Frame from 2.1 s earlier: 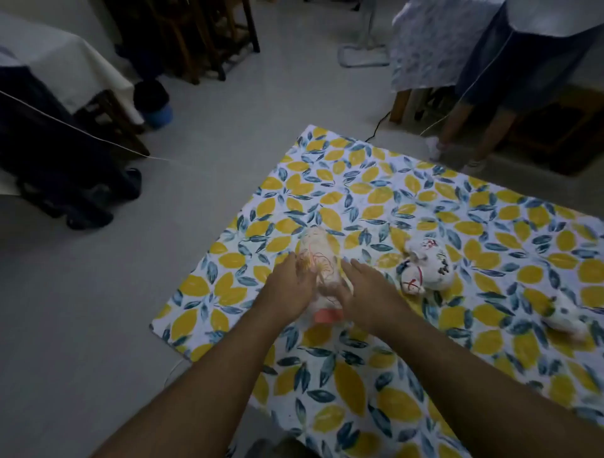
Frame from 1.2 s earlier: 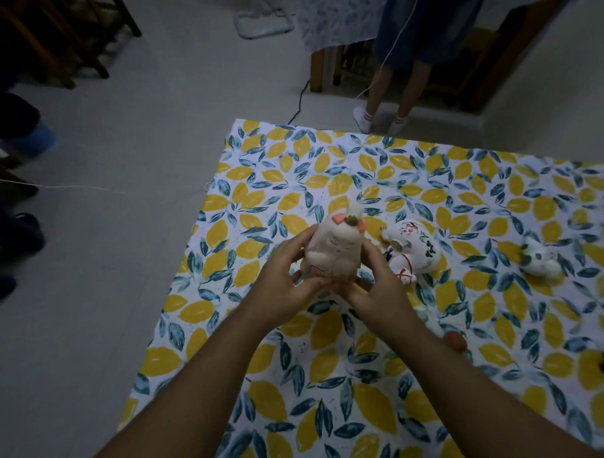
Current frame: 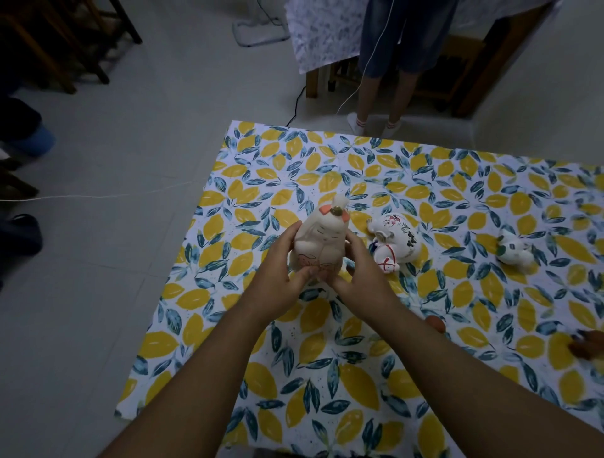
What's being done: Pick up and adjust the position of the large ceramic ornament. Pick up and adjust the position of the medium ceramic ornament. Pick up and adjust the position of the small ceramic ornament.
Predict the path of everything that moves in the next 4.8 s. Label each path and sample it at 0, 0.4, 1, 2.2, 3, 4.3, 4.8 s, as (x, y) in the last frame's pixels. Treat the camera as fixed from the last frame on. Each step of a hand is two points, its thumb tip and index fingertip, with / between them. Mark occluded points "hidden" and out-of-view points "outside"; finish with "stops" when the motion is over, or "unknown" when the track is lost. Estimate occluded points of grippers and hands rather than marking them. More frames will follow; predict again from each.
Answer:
medium white ceramic lucky cat: (394, 242) (394, 242) (394, 242) (395, 251) (400, 261) stops
small white ceramic figurine: (514, 250) (514, 250) (514, 250) (443, 273) stops
small brown gourd-shaped ball: (434, 325) (434, 325) (434, 325) (434, 325) (434, 325) (522, 313) (511, 285)
small brown gourd-shaped ball: (587, 345) (587, 345) (587, 345) (587, 345) (587, 345) (570, 341) (545, 293)
left hand: (315, 264)/(298, 222) (334, 293)/(303, 254) (415, 250)/(388, 226) (401, 277)/(397, 240) (433, 283)/(415, 243) (532, 322)/(521, 294) (517, 293)/(516, 269)
right hand: (320, 266)/(330, 229) (370, 286)/(377, 247) (497, 264)/(500, 241) (438, 284)/(436, 253) (439, 291)/(446, 257) (569, 347)/(570, 326) (551, 302)/(549, 278)

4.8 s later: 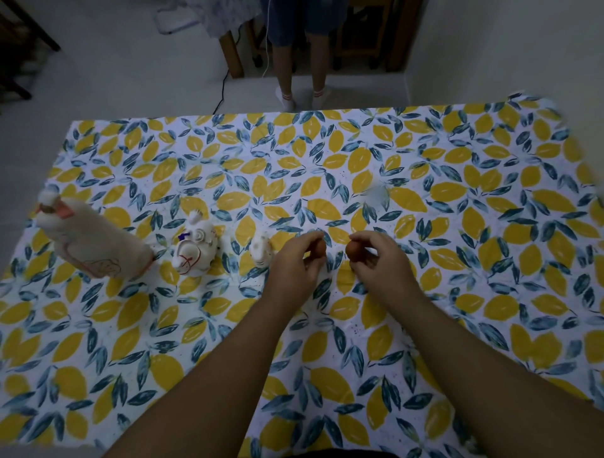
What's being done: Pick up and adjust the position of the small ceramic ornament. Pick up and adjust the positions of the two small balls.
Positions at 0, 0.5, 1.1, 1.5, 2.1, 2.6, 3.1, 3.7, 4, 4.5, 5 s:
large ceramic figurine: (92, 239) (92, 239) (92, 239) (92, 239) (92, 239) (92, 239) (50, 230) (342, 136) (515, 145) (577, 121) (563, 129)
small brown gourd-shaped ball: (316, 249) (316, 250) (316, 252) (315, 250) (309, 252) (303, 253) stops
left hand: (320, 256)/(319, 233) (321, 258)/(319, 234) (314, 259)/(319, 236) (320, 258)/(316, 228) (216, 281)/(195, 240) (74, 262)/(30, 224) (33, 257)/outside (299, 120)/(306, 79) (526, 104)/(538, 88) (588, 88)/(597, 79) (575, 95)/(581, 85)
right hand: (355, 261)/(351, 237) (353, 267)/(345, 243) (356, 261)/(348, 242) (348, 267)/(346, 234) (241, 271)/(255, 228) (92, 260)/(114, 212) (32, 262)/(44, 203) (322, 173)/(374, 107) (527, 151)/(581, 115) (588, 121)/outside (565, 132)/outside

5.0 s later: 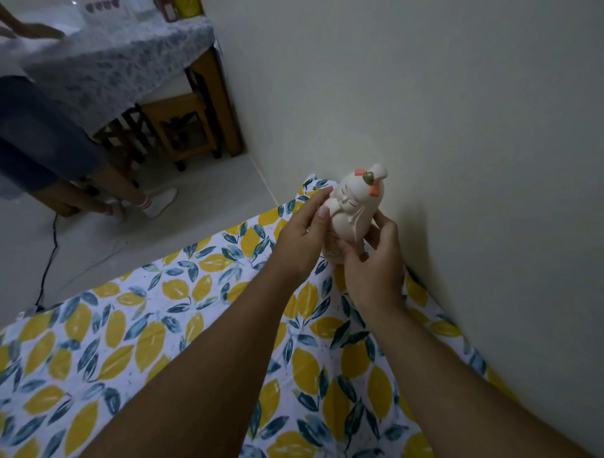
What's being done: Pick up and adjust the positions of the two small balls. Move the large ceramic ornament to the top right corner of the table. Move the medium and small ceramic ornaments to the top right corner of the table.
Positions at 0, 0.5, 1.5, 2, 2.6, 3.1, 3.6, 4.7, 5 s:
medium white ceramic lucky cat: outside outside outside outside (273, 395) (383, 315) (381, 314) (365, 313) (365, 313)
small white ceramic figurine: outside outside outside outside (351, 408) (412, 358) (405, 371) stops
left hand: (323, 206)/(328, 190) (267, 285)/(259, 253) outside outside (260, 424)/(294, 365) (363, 335)/(388, 286) (367, 334)/(387, 286) outside outside
right hand: (339, 240)/(366, 212) (304, 299)/(328, 265) outside outside (337, 430)/(349, 388) (395, 368)/(409, 343) (390, 382)/(404, 352) outside outside

